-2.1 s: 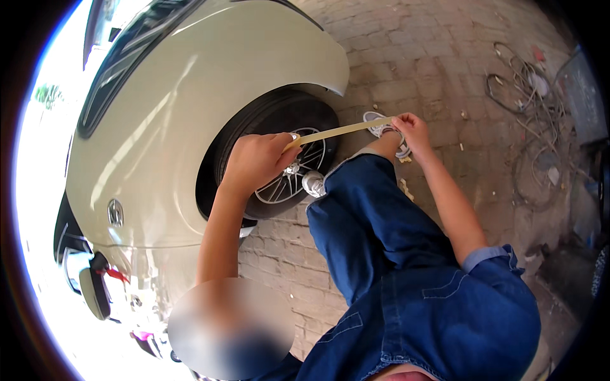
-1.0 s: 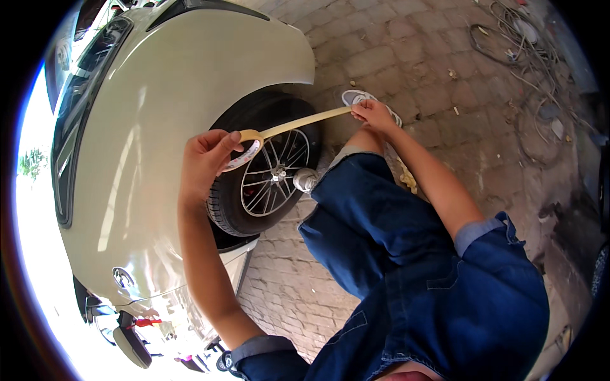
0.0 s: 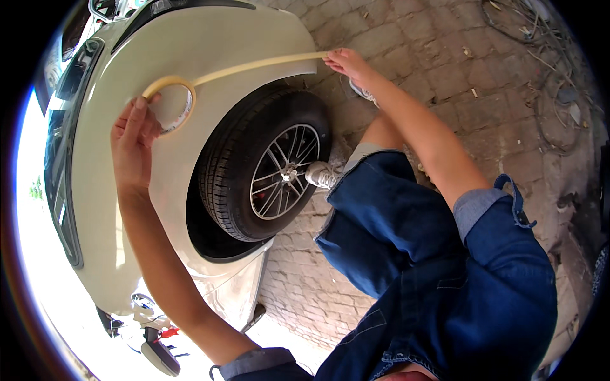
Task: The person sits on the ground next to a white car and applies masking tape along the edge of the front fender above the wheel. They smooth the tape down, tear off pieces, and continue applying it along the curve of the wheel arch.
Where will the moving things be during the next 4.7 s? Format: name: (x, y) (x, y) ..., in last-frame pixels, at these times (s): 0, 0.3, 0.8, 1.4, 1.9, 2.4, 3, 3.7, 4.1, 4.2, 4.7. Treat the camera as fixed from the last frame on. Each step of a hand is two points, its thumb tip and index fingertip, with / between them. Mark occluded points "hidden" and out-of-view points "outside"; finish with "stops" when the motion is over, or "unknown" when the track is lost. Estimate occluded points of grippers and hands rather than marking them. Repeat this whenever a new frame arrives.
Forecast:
roll of yellow masking tape: (167, 106) (169, 81) (167, 78) (205, 216) (299, 306) (352, 303) (346, 305) (345, 328) (347, 324) (349, 319) (361, 305)
left hand: (142, 97)/(160, 96) (143, 81)/(160, 70) (139, 81)/(155, 64) (182, 237)/(189, 216) (290, 315)/(291, 308) (353, 308)/(355, 304) (348, 306)/(348, 304) (349, 326)/(346, 327) (353, 322)/(349, 323) (355, 317)/(351, 318) (355, 303)/(360, 303)
right hand: (329, 51)/(324, 56) (321, 41)/(320, 44) (315, 44)/(317, 42) (322, 104)/(321, 106) (300, 161)/(303, 159) (262, 254)/(263, 249) (236, 281)/(234, 276) (253, 297)/(252, 292) (259, 312)/(255, 310) (260, 317)/(256, 317) (265, 330)/(260, 332)

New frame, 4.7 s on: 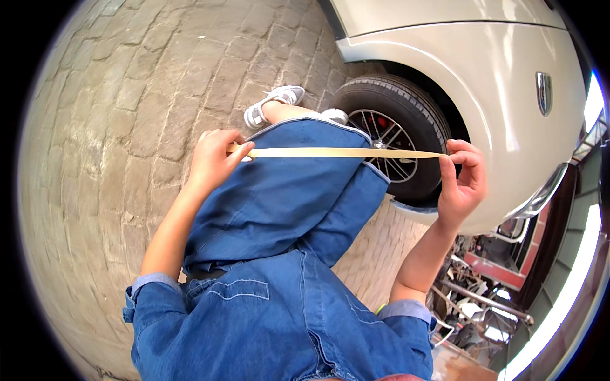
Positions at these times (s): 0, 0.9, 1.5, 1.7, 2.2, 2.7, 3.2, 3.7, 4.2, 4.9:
roll of yellow masking tape: (235, 150) (236, 91) (256, 70) (259, 69) (323, 33) (321, 15) (292, 75) (305, 88) (296, 79) (310, 40)
left hand: (251, 147)/(238, 147) (243, 93)/(237, 95) (264, 79)/(253, 80) (270, 78)/(259, 77) (329, 38)/(311, 39) (326, 14)/(315, 23) (301, 65)/(294, 73) (308, 88)/(301, 93) (303, 78)/(295, 85) (315, 29)/(308, 38)
right hand: (441, 155)/(451, 159) (439, 127)/(447, 133) (457, 156)/(462, 164) (463, 166)/(467, 176) (487, 141)/(490, 146) (465, 46)/(472, 50) (422, 76)/(427, 63) (426, 78)/(432, 65) (418, 79)/(427, 76) (429, 50)/(435, 53)

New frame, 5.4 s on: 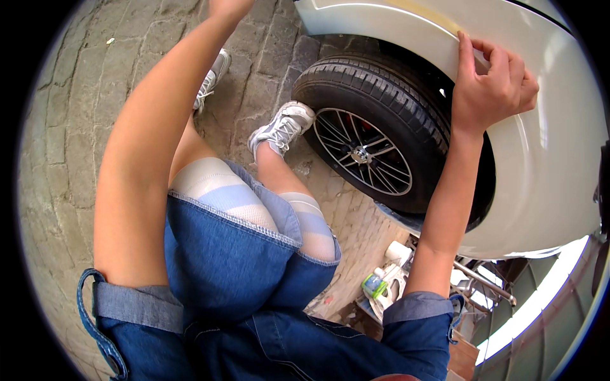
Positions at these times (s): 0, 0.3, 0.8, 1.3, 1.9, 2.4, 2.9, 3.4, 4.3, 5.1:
right hand: (463, 36)/(472, 44) (463, 36)/(473, 45) (464, 37)/(473, 46) (464, 38)/(473, 46) (462, 38)/(473, 49) (493, 62)/(510, 75) (463, 66)/(464, 37) (439, 61)/(449, 32) (424, 65)/(446, 30) (405, 59)/(437, 24)

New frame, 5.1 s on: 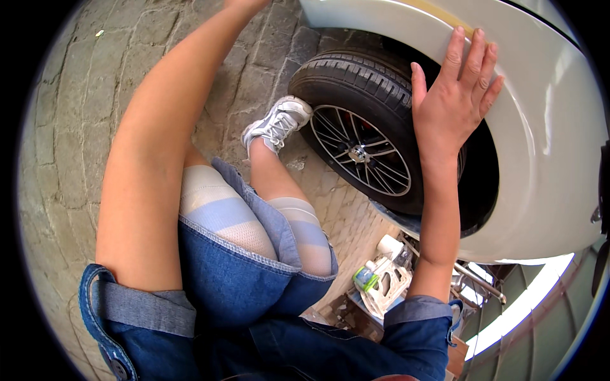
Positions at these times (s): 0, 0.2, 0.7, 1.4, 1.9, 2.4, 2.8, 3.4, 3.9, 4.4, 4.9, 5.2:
left hand: outside outside outside outside outside outside/(272, 0) outside/(272, 4) outside/(275, 3) outside/(277, 1) outside/(279, 3) stops
right hand: (415, 62)/(454, 29) (411, 60)/(449, 25) (404, 59)/(441, 19) (402, 56)/(438, 15) unknown

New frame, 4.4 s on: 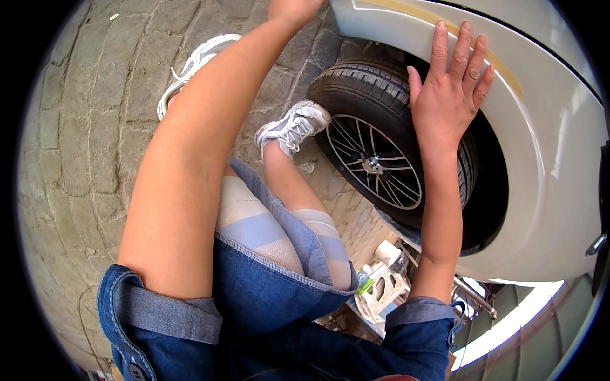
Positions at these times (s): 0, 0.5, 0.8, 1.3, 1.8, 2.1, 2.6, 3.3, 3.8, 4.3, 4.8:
left hand: outside/(306, 4) outside/(309, 6) outside/(309, 8) outside/(309, 9) (332, 1)/(312, 11) (334, 1)/(315, 12) unknown

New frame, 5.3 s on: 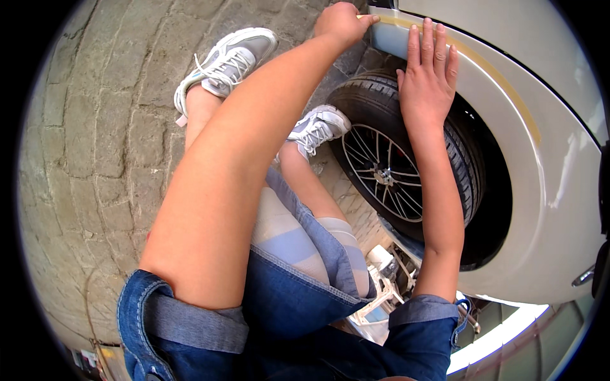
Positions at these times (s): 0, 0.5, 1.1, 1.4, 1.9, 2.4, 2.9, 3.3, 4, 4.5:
left hand: (373, 18)/(353, 25) (373, 18)/(352, 25) (373, 18)/(352, 25) (372, 17)/(351, 25) (370, 18)/(350, 24) (368, 16)/(353, 22) (382, 23)/(371, 34) (378, 19)/(365, 28) (370, 23)/(358, 31) (360, 20)/(351, 26)
right hand: (403, 71)/(415, 28) (398, 69)/(409, 27) (395, 68)/(404, 26) (393, 66)/(401, 25) unknown

